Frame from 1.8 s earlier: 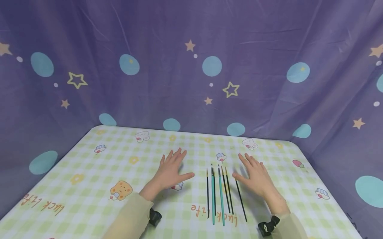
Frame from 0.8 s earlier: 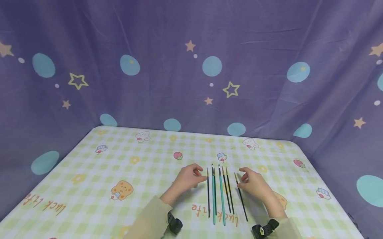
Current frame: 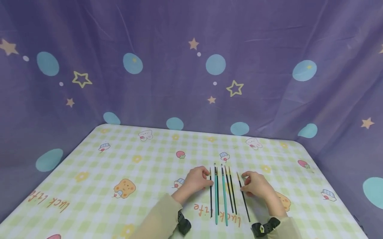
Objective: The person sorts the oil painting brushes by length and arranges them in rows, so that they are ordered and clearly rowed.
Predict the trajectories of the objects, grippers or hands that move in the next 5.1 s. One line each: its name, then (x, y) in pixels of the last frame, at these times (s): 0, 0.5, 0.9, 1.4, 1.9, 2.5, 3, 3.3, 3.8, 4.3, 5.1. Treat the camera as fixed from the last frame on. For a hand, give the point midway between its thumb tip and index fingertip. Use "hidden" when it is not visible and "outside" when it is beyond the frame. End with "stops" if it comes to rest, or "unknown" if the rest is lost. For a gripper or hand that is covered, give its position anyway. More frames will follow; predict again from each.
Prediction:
thin black paintbrush: (211, 192) (207, 191) (205, 190) (202, 189) (202, 187) (188, 174) (174, 164) (167, 160) (162, 159) (159, 157) (158, 154)
left hand: (207, 179) (205, 180) (205, 180) (204, 179) (202, 176) (186, 163) (172, 152) (165, 149) (159, 148) (156, 147) (157, 144)

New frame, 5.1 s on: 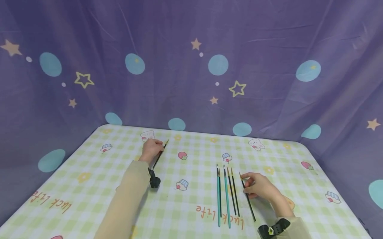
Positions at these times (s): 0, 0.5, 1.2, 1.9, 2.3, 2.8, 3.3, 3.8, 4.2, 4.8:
left hand: (158, 145) (160, 146) (158, 145) (168, 153) (183, 162) (201, 173) (213, 181) stops

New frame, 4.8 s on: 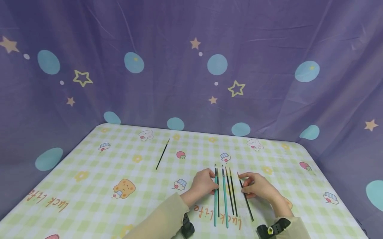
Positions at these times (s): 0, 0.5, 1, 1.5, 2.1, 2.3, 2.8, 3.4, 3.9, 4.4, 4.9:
long teal paintbrush: (215, 195) (215, 194) (213, 193) (211, 192) (194, 189) (186, 189) (171, 192) (151, 200) (144, 204) stops
left hand: (212, 182) (211, 182) (211, 181) (210, 180) (194, 175) (186, 175) (172, 178) (152, 185) (145, 190) stops

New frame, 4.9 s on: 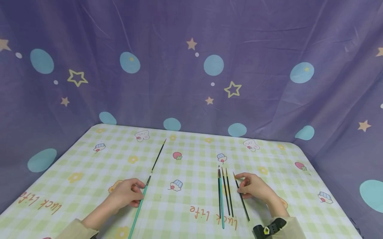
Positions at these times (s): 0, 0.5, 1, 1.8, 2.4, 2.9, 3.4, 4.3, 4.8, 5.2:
thin black paintbrush: (219, 195) (219, 195) (219, 195) (219, 195) (219, 195) (219, 194) (219, 194) (213, 184) (209, 184) (208, 182)
left hand: (140, 193) (146, 184) (168, 179) (204, 185) (215, 182) (216, 182) (216, 182) (209, 174) (209, 176) (208, 171)

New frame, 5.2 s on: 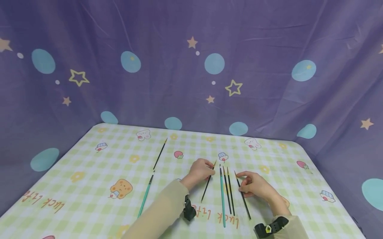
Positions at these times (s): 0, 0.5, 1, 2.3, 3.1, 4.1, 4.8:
thin black paintbrush: (209, 181) (200, 175) (187, 167) (168, 155) stops
left hand: (209, 170) (200, 163) (187, 155) (166, 145) (164, 145) (163, 145) (175, 152)

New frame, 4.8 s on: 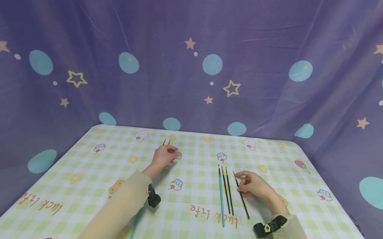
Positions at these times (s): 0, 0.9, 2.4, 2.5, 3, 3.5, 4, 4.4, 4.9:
long teal paintbrush: (221, 196) (221, 196) (221, 196) (221, 196) (217, 194) (212, 192) (202, 193) (188, 193) (172, 199)
left hand: (174, 152) (207, 173) (218, 180) (218, 180) (215, 180) (211, 177) (202, 178) (188, 178) (174, 182)

